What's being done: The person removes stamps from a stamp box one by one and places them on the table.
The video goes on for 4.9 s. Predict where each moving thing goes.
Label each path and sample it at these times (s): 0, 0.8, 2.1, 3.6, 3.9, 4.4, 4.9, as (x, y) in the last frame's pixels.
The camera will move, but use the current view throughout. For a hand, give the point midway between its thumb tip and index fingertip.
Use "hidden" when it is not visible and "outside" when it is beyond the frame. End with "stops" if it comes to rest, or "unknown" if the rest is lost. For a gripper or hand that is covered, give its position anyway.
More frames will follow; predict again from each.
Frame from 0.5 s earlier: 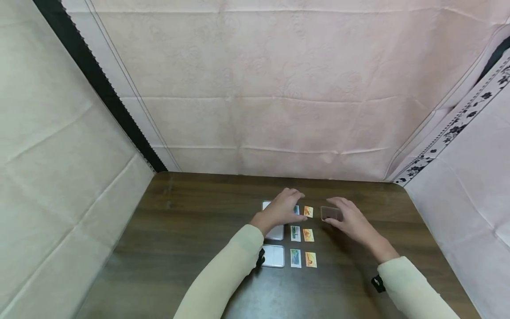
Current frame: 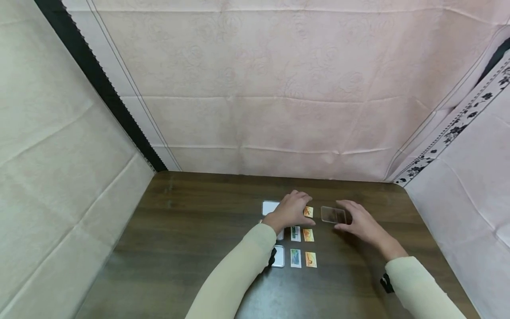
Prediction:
clear plastic box lid: (333, 214) (333, 215) (333, 215) (318, 209) (307, 207) (291, 205) (282, 206)
left hand: (312, 211) (325, 214) (327, 215) (309, 207) (300, 206) (286, 205) (277, 205)
right hand: (334, 214) (337, 216) (337, 216) (319, 210) (311, 208) (298, 207) (288, 207)

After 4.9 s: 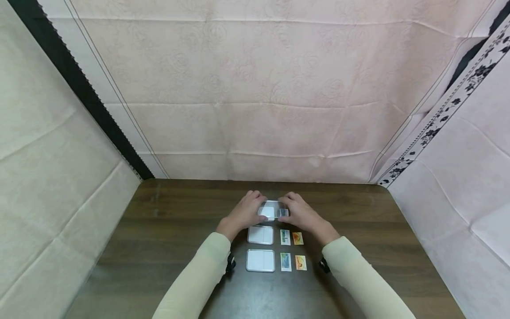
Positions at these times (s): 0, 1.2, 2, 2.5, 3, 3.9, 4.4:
right hand: (277, 210) (267, 213) stops

